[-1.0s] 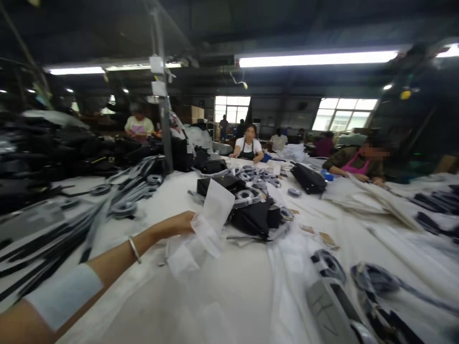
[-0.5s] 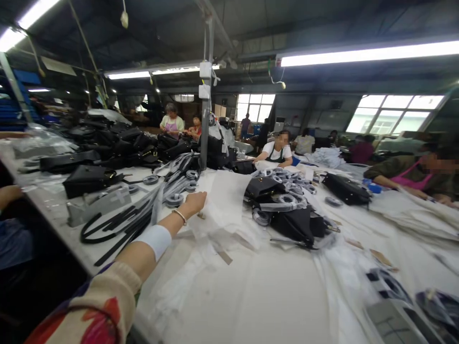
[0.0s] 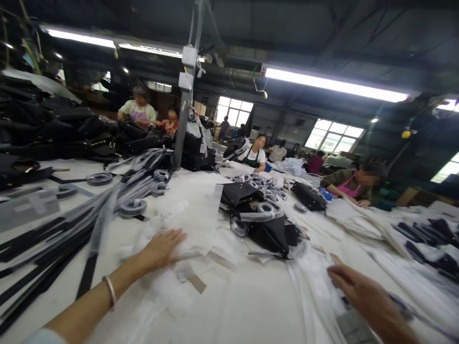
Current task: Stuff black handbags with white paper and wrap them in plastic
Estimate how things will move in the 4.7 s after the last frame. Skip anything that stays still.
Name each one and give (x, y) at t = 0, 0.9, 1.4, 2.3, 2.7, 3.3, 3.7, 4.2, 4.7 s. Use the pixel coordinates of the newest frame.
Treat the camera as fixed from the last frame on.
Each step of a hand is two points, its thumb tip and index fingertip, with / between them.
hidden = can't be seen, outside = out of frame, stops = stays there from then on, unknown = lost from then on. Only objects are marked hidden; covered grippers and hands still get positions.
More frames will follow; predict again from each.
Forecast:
black handbag with gold clasp: (240, 196) (235, 194) (254, 199) (241, 323) (247, 343) outside outside outside outside
coiled strap in plastic: (239, 226) (239, 226) (239, 226) (239, 226) (231, 222) (248, 275) stops
crumpled translucent white wrapping: (183, 250) (181, 246) (172, 237) (169, 242) stops
left hand: (174, 252)/(187, 233) (200, 267)/(214, 250) (202, 245)/(203, 240) outside/(192, 304) unknown

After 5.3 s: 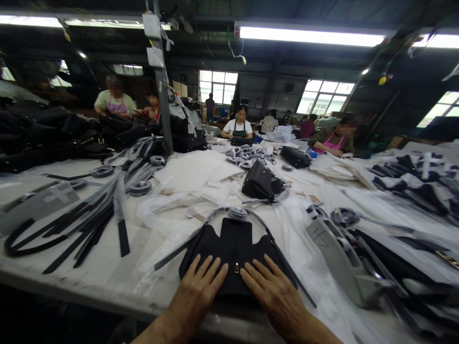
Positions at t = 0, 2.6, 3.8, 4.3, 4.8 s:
black handbag with gold clasp: (237, 262) (234, 267) (243, 254) (243, 267) (231, 262)
large white paper sheet: hidden (242, 164) (222, 240) (224, 238) (219, 243)
left hand: (212, 284)/(230, 269) (236, 301)/(242, 278) unknown
right hand: (258, 284)/(238, 273) (263, 202)/(260, 205) (234, 279)/(237, 277) (233, 280)/(232, 271) (221, 293)/(232, 267)

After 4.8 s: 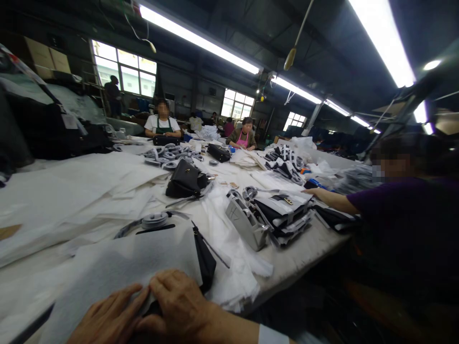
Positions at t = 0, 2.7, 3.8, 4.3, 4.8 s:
black handbag with gold clasp: (143, 285) (156, 259) (184, 206) hidden hidden
large white paper sheet: (129, 269) (151, 254) hidden hidden hidden
small white paper piece: hidden hidden (217, 177) (292, 184) (287, 195)
left hand: (128, 314)/(147, 291) (151, 297)/(165, 268) (212, 183)/(211, 182) (293, 184)/(287, 180) (292, 205)/(285, 200)
right hand: (129, 333)/(148, 289) (246, 198)/(244, 201) (231, 169)/(228, 172) unknown

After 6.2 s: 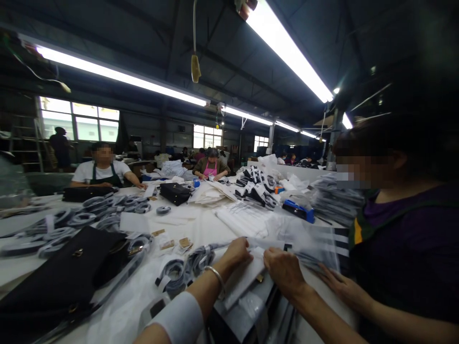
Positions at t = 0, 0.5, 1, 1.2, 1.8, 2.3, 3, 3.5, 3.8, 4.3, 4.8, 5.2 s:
small white paper piece: (252, 263) (255, 266) (242, 276) (245, 259) (243, 278) (246, 281) (240, 287) (249, 285) (248, 288) (229, 294) hidden hidden
left hand: (254, 252)/(250, 248) (260, 250)/(254, 244) (226, 298)/(237, 293) (244, 299)/(247, 293) (240, 292)/(237, 292) (236, 294)/(237, 292) (229, 293)/(228, 287) (238, 302)/(237, 303) (237, 320)/(235, 316) (198, 322)/(205, 316) unknown
right hand: (271, 255)/(269, 264) (264, 254)/(267, 260) (255, 282)/(239, 271) (253, 259)/(248, 264) (249, 273)/(239, 270) (255, 280)/(244, 283) (259, 255)/(252, 252) (251, 257)/(254, 249) (250, 259)/(256, 247) (246, 259)/(245, 249) outside unknown

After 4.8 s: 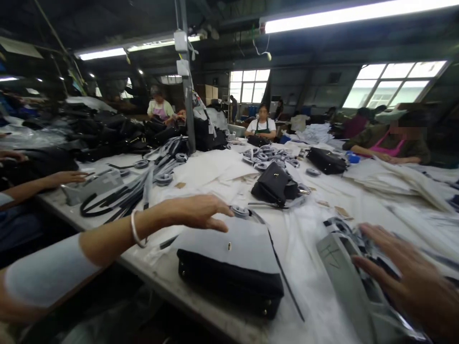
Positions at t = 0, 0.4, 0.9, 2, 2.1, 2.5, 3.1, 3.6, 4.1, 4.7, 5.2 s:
black handbag with gold clasp: (231, 266) (222, 268) (223, 261) (228, 261) (228, 261) (227, 259) (228, 262) (228, 265) stops
large white paper sheet: (229, 242) (218, 239) (225, 241) (230, 245) (229, 245) (228, 245) (228, 253) (229, 254) stops
left hand: (226, 232)/(234, 218) (208, 275)/(233, 264) (211, 273)/(223, 256) (232, 271)/(237, 249) (229, 274)/(236, 250) (228, 280)/(235, 250) (227, 242)/(233, 240) (228, 242)/(233, 234) (229, 238)/(226, 236) (219, 232)/(224, 225) (219, 232)/(227, 228)
right hand: (335, 262)/(336, 226) (232, 300)/(228, 245) (242, 294)/(238, 252) (222, 304)/(227, 261) (221, 291)/(228, 257) (225, 248)/(229, 233) (230, 250)/(233, 237) (235, 236)/(236, 237) (240, 228)/(243, 237) (240, 228)/(245, 220) (242, 239)/(238, 234)

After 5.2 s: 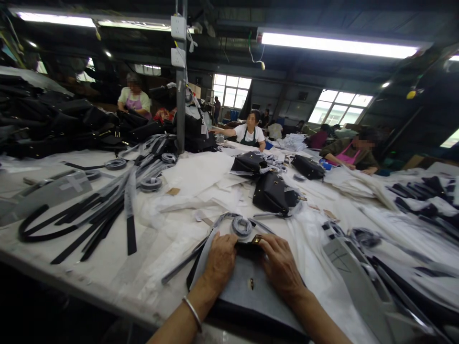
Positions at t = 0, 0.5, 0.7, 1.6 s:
black handbag with gold clasp: (249, 287) (248, 285) (249, 285) (247, 299)
large white paper sheet: (245, 275) (244, 275) (244, 275) (242, 286)
right hand: (261, 252)/(256, 247) (246, 257)/(254, 258) (246, 250)/(253, 259) (257, 271)/(250, 272)

